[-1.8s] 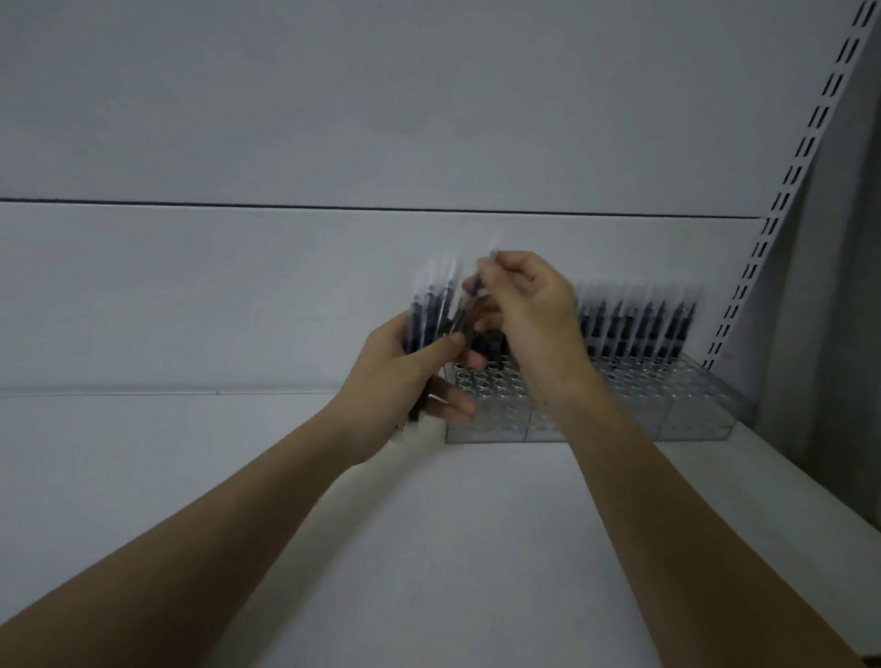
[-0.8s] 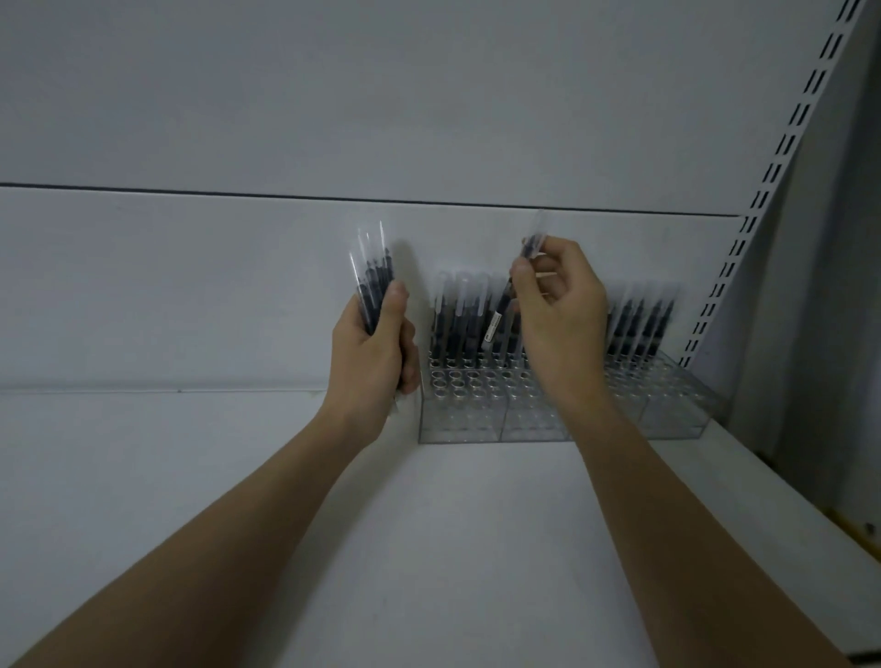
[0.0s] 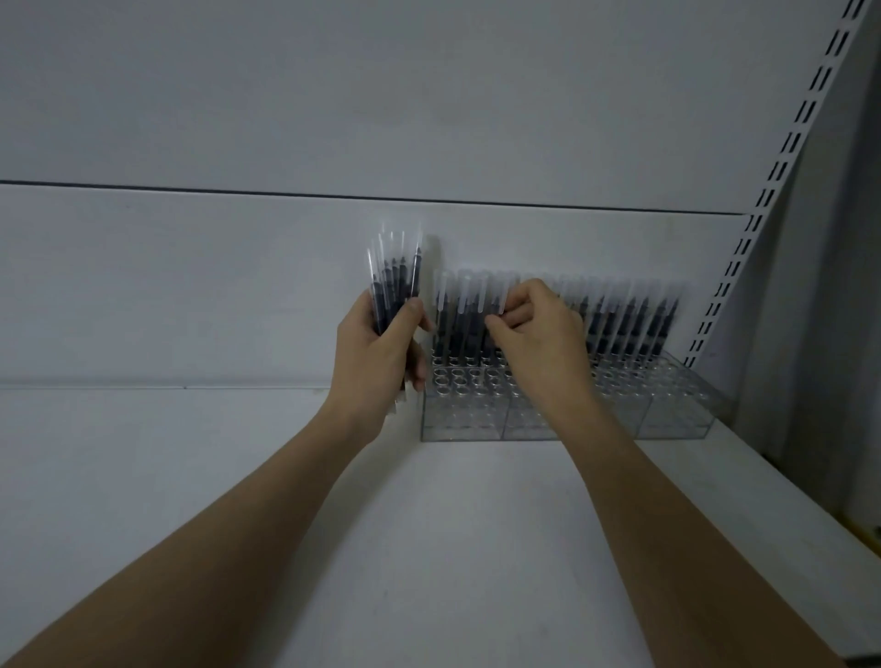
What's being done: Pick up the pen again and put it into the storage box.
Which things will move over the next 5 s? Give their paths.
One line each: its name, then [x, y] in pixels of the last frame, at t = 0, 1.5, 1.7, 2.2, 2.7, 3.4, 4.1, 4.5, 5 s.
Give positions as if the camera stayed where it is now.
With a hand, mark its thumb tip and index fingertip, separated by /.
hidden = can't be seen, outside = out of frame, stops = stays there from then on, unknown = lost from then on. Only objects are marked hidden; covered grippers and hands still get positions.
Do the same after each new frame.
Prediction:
bunch of black pens: [395, 306] [414, 308] [413, 308] [413, 305] [426, 308] [440, 323] [450, 341] [504, 365] [421, 314]
black pen with clear cap: hidden [549, 282] [532, 292] [508, 324] hidden hidden hidden hidden hidden
black pen with clear cap: hidden hidden hidden hidden [454, 306] [502, 298] [561, 279] [549, 286] [538, 299]
left hand: [414, 302]/[416, 312] [434, 304]/[443, 316] [435, 305]/[441, 314] [437, 302]/[442, 309] [454, 307]/[460, 304] [475, 323]/[480, 314] [476, 324]/[481, 328] [529, 380]/[524, 390] [434, 315]/[442, 321]
right hand: [492, 313]/[504, 307] [566, 256]/[579, 231] [541, 266]/[553, 237] [503, 321]/[510, 312] [496, 277]/[499, 274] [530, 257]/[534, 236] [579, 249]/[602, 228] [552, 263]/[569, 237] [540, 281]/[553, 254]

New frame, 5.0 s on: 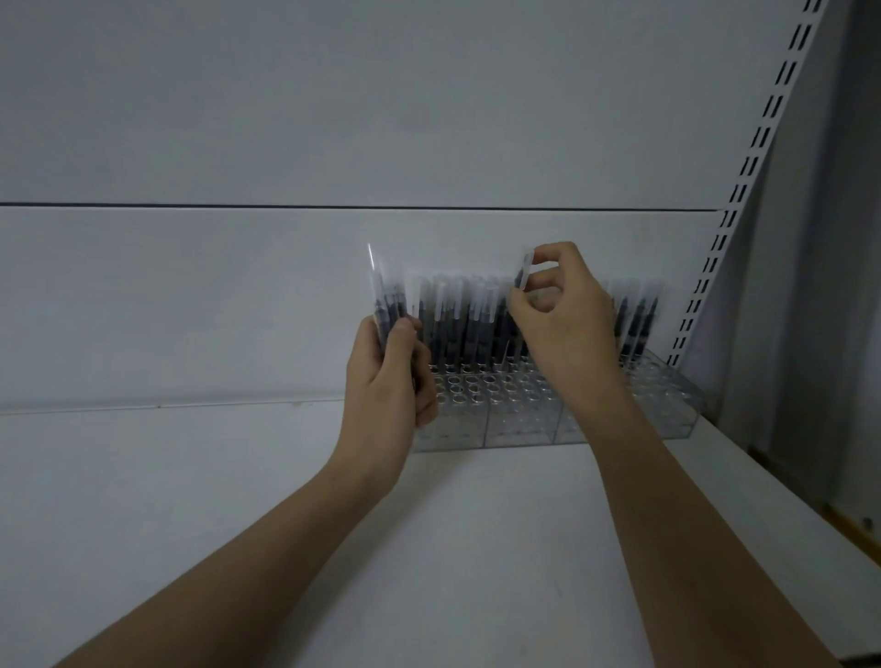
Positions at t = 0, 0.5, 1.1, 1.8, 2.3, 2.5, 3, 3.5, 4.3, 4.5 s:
bunch of black pens: [392, 324] [406, 331] [425, 337] [436, 339] [422, 329] [421, 329] [434, 337] [429, 338] stops
black pen with clear cap: [513, 303] [504, 329] hidden hidden hidden hidden hidden hidden hidden hidden
black pen with clear cap: hidden [428, 343] [450, 344] [498, 292] [542, 293] [532, 302] [520, 327] hidden hidden hidden
black pen with clear cap: hidden hidden hidden hidden hidden hidden [453, 331] [454, 331] [554, 281] [554, 295]
left hand: [406, 323]/[414, 329] [418, 320]/[433, 340] [441, 329]/[460, 328] [453, 335]/[470, 329] [435, 328]/[451, 342] [433, 333]/[448, 349] [451, 337]/[468, 337] [451, 338]/[465, 335] [444, 335]/[453, 332] [450, 341]/[455, 331]
right hand: [515, 285]/[526, 257] [507, 307]/[514, 293] [450, 294]/[454, 300] [515, 247]/[508, 234] [553, 253]/[561, 243] [536, 269]/[545, 260] [513, 314]/[526, 309] [459, 279]/[465, 277] [590, 240]/[614, 213] [582, 246]/[592, 216]

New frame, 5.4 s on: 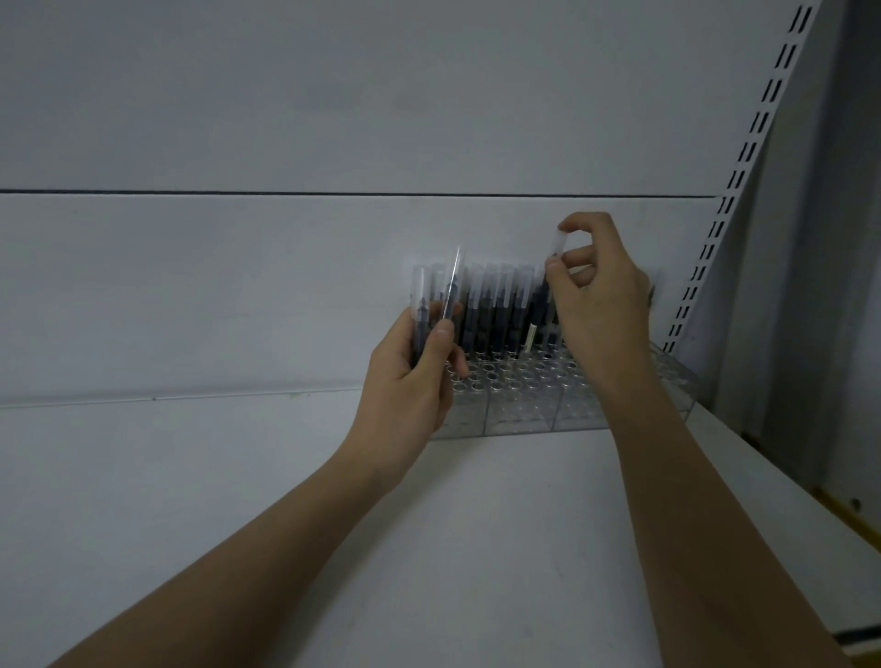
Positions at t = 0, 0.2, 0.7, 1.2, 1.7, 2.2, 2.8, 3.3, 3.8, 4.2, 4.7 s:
black pen with clear cap: [544, 292] [536, 312] hidden hidden hidden hidden hidden hidden hidden hidden hidden
black pen with clear cap: [447, 317] [446, 317] [458, 317] [467, 324] [602, 278] [578, 301] [559, 307] hidden hidden hidden hidden
black pen with clear cap: hidden hidden hidden [429, 332] [461, 331] [531, 391] [538, 381] [556, 376] [595, 278] [591, 283] [589, 307]
left hand: [441, 320]/[454, 338] [439, 320]/[455, 335] [457, 330]/[462, 319] [450, 322]/[478, 312] [467, 322]/[495, 331] [529, 391]/[554, 381] [546, 388]/[559, 383] [555, 391]/[574, 389] [515, 402]/[498, 379] stops
right hand: [557, 252]/[561, 223] [543, 282]/[540, 273] [476, 265]/[481, 246] [477, 273]/[486, 248] [623, 229]/[635, 207] [580, 264]/[585, 248] [558, 283]/[561, 271] [562, 329]/[570, 301] [595, 233]/[603, 223] [592, 237]/[596, 229] [583, 283]/[572, 261]

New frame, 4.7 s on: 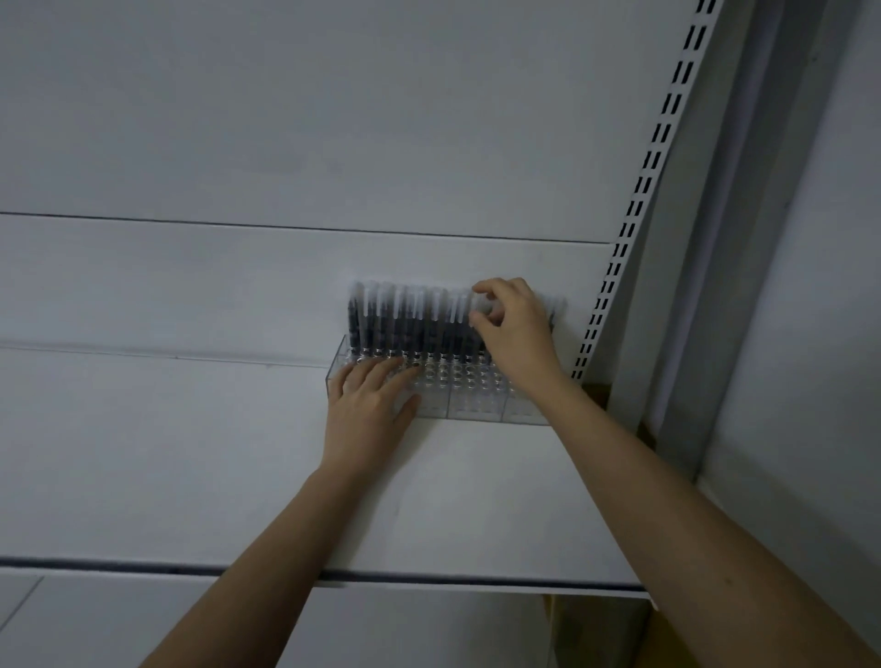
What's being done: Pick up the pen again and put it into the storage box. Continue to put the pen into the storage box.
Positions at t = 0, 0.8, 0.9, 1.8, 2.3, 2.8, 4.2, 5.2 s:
left hand: [413, 396]/[409, 376] [126, 352]/[128, 342] outside/[4, 376] outside outside outside outside outside
right hand: [473, 309]/[471, 290] [166, 341]/[185, 320] [32, 365]/[68, 339] outside outside outside outside outside

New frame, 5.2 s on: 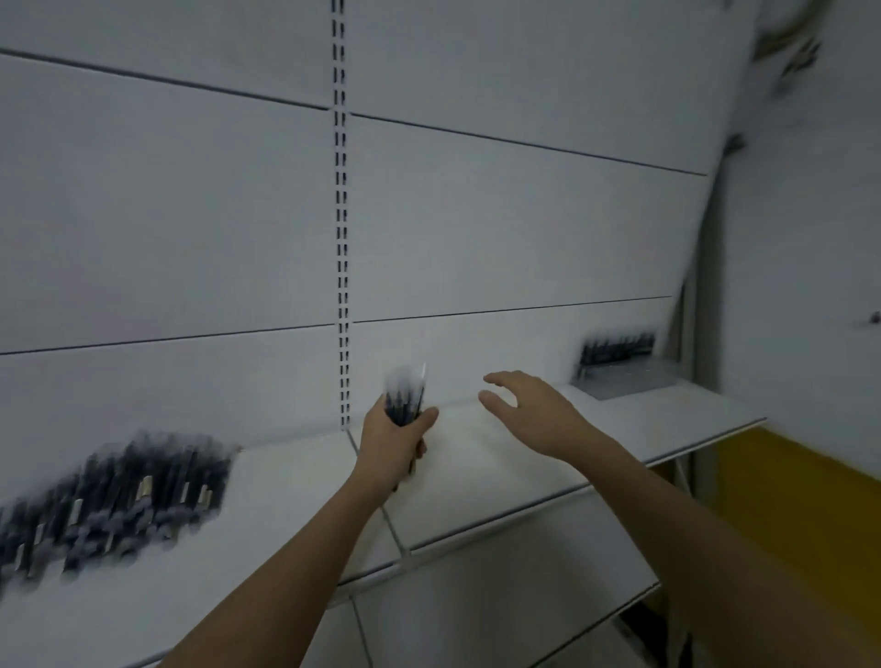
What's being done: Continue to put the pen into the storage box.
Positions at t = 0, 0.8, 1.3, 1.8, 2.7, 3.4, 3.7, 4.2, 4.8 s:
handful of black pens: [403, 410] [693, 417] [676, 381] [653, 377] [660, 382] [668, 389] [664, 387] [660, 388] [656, 389]
black pen with clear cap: hidden hidden [696, 363] [667, 327] hidden hidden hidden hidden hidden
black pen with clear cap: hidden hidden hidden hidden hidden [671, 376] [666, 372] [667, 329] [652, 338]
left hand: [431, 410]/[417, 419] [717, 417]/[711, 425] [697, 382]/[695, 385] [667, 371]/[662, 372] [669, 371]/[666, 378] [678, 375]/[672, 377] [671, 374]/[672, 374] [670, 372]/[663, 377] [666, 373]/[658, 377]
right hand: [483, 390]/[485, 375] [732, 390]/[720, 385] [708, 345]/[708, 335] [667, 314]/[671, 301] [663, 347]/[664, 342] [669, 358]/[669, 349] [666, 363]/[663, 343] [668, 323]/[673, 304] [648, 337]/[649, 317]

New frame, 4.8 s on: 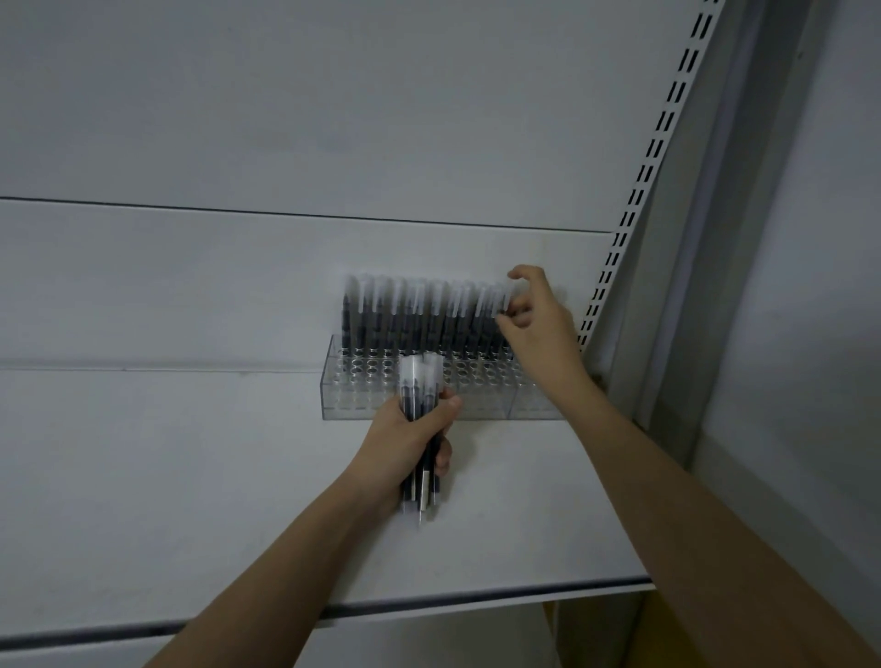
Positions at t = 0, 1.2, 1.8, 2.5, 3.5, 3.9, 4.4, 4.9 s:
handful of black pens: [420, 430] [430, 446] stops
black pen with clear cap: hidden [453, 433] [493, 396] [523, 316] hidden hidden hidden hidden
black pen with clear cap: hidden hidden [448, 423] [448, 424] [457, 426] [470, 411] [540, 309] [533, 326]
left hand: [461, 401]/[450, 404] [471, 428]/[479, 432] [468, 423]/[470, 417] [466, 421]/[464, 415] [469, 428]/[483, 419] [468, 421]/[479, 417] [464, 420]/[459, 417] [464, 425]/[458, 415]
right hand: [499, 313]/[508, 271] [455, 398]/[451, 393] [512, 367]/[510, 368] [526, 294]/[543, 294] [457, 403]/[454, 412] [474, 390]/[472, 402] [554, 281]/[554, 288] [526, 303]/[541, 311]

